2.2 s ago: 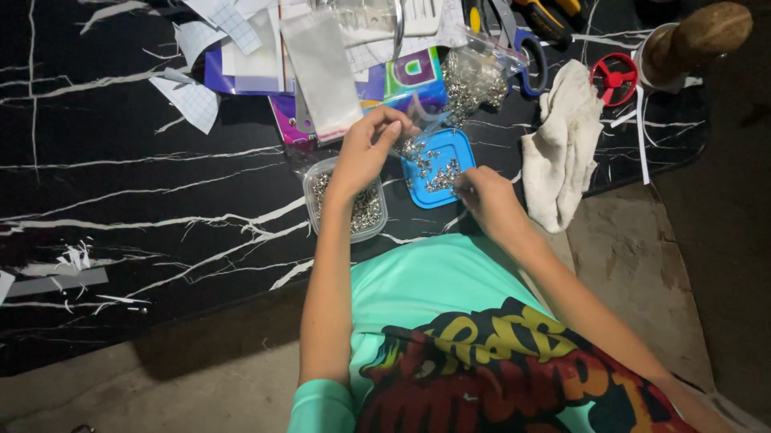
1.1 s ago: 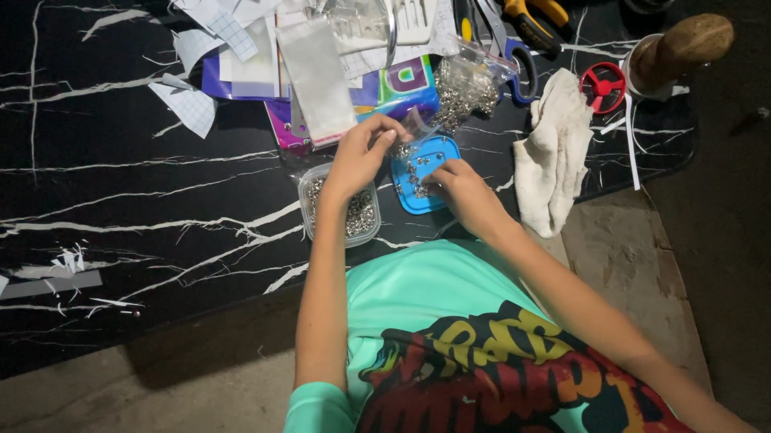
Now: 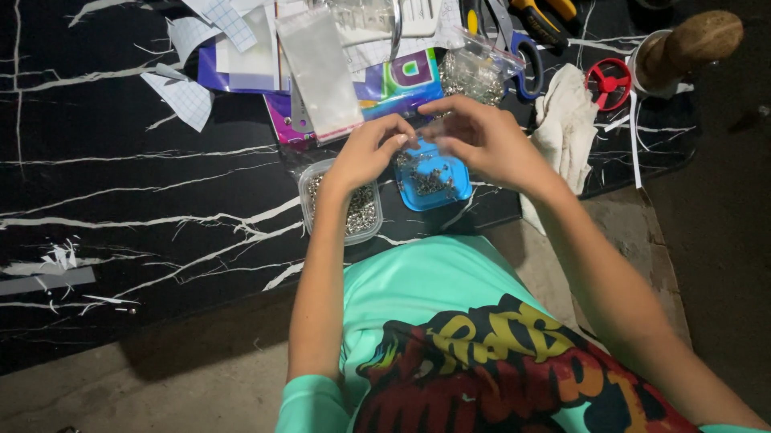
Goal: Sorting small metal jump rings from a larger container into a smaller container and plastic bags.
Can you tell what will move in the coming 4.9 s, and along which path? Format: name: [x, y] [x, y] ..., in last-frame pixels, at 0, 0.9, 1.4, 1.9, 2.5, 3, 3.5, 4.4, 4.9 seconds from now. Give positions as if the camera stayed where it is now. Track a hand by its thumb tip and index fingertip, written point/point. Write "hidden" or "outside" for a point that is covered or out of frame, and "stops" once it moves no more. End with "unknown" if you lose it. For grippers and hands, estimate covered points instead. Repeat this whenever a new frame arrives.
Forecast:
small clear plastic bag of jump rings: [412, 149] [403, 146] [401, 150] [398, 148] [395, 146] [397, 150] stops
left hand: [407, 138]/[410, 138] [393, 138]/[400, 137] [389, 142]/[396, 140] [386, 140]/[394, 139] [384, 139]/[391, 138] [390, 142]/[396, 140] [389, 145]/[401, 129] [412, 171]/[409, 129] [412, 173]/[409, 132]
right hand: [442, 145]/[425, 111] [426, 159]/[432, 145] [406, 192]/[410, 177] [402, 193]/[406, 175] [403, 182]/[407, 171] [428, 141]/[432, 133] [429, 143]/[421, 133] [450, 196]/[459, 189] [459, 198]/[463, 182]

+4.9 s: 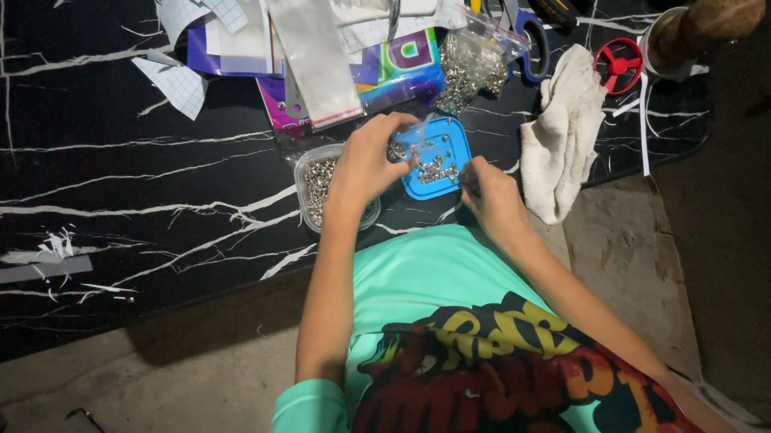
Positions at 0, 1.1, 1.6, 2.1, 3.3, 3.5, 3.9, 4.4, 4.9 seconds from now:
right hand: [462, 190]/[468, 173] [450, 184]/[453, 153] [459, 172]/[453, 166] [439, 138]/[437, 128] [447, 185]/[436, 170] [446, 173]/[440, 162] [440, 138]/[437, 124] [452, 126]/[452, 106] [448, 147]/[454, 137]

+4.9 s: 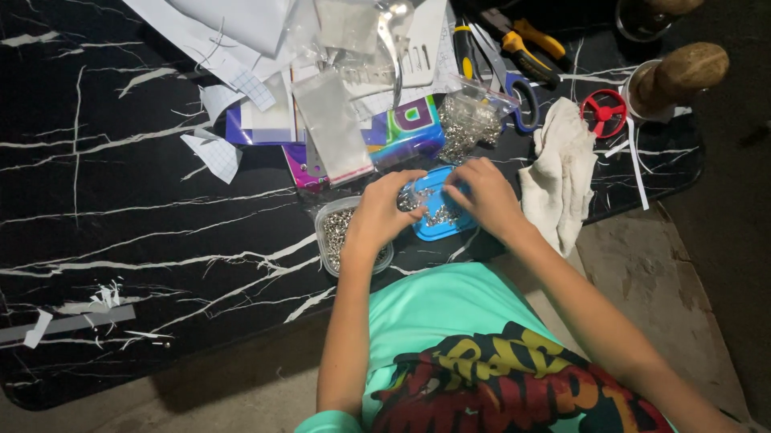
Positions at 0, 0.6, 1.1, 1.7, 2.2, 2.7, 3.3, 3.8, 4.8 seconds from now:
right hand: [448, 192]/[453, 183] [454, 228]/[467, 207] [460, 226]/[450, 218] [429, 196]/[421, 184] [436, 220]/[438, 185] [441, 222]/[417, 208] [435, 208]/[429, 198] [426, 186]/[419, 175] [455, 228]/[455, 201]

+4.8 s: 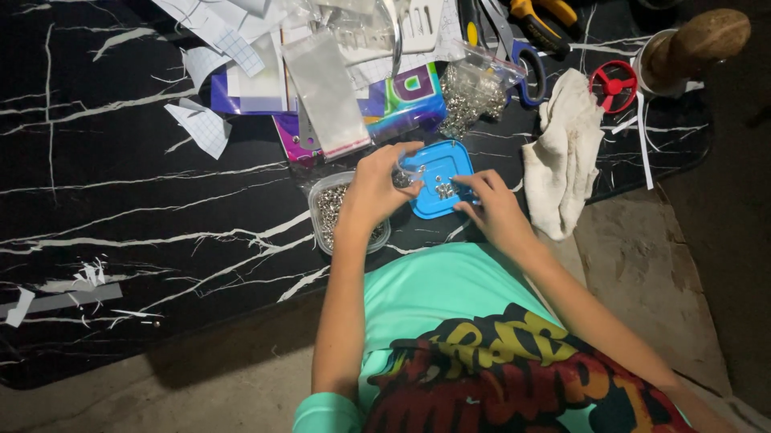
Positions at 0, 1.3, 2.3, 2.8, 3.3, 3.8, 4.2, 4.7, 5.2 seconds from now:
right hand: [455, 209]/[456, 180] [461, 226]/[456, 209] [439, 148]/[443, 136] [426, 148]/[433, 144] [409, 171]/[412, 164] [455, 157]/[457, 145] [456, 156]/[459, 148] [452, 140]/[455, 133] [439, 178]/[439, 163]

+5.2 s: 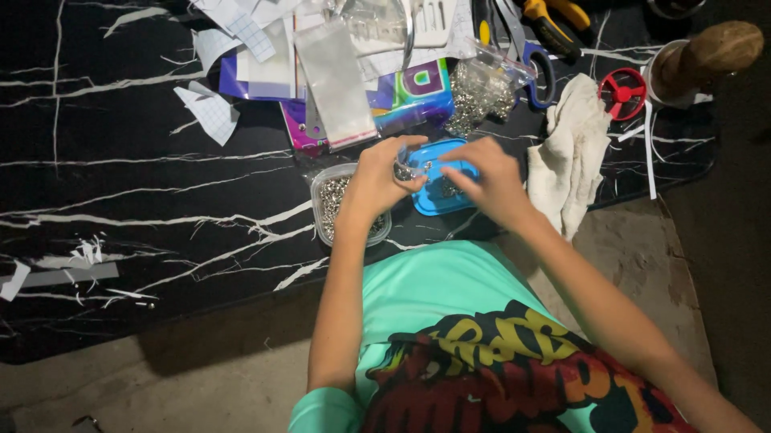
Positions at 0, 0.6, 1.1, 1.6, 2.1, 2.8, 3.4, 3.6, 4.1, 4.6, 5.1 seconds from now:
right hand: [446, 173]/[447, 158] [443, 181]/[433, 170] [439, 165]/[429, 148] [445, 207]/[437, 170] [453, 204]/[438, 191] [421, 158]/[415, 144] [451, 185]/[450, 164] [470, 200]/[448, 188] [445, 218]/[426, 197] [446, 205]/[436, 195] [455, 187]/[449, 176]

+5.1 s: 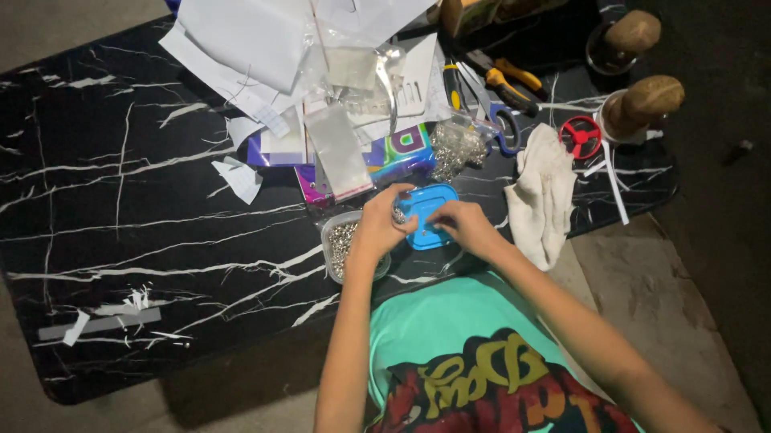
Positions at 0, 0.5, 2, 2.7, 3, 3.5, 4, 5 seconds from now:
small clear plastic bag of jump rings: [401, 212] [384, 193] [390, 205] [382, 172] [384, 171] [394, 177] [385, 160] [388, 165]
left hand: [415, 218]/[409, 185] [396, 200]/[381, 168] [387, 200]/[396, 196] [397, 185]/[378, 152] [396, 183]/[376, 146] [402, 193]/[389, 147] [399, 169]/[375, 136] [401, 178]/[391, 148]
right hand: [438, 228]/[432, 218] [437, 241]/[427, 232] [417, 250]/[406, 230] [417, 210]/[406, 202] [417, 198]/[413, 193] [400, 169]/[394, 158] [412, 221]/[395, 206] [420, 163]/[417, 155]

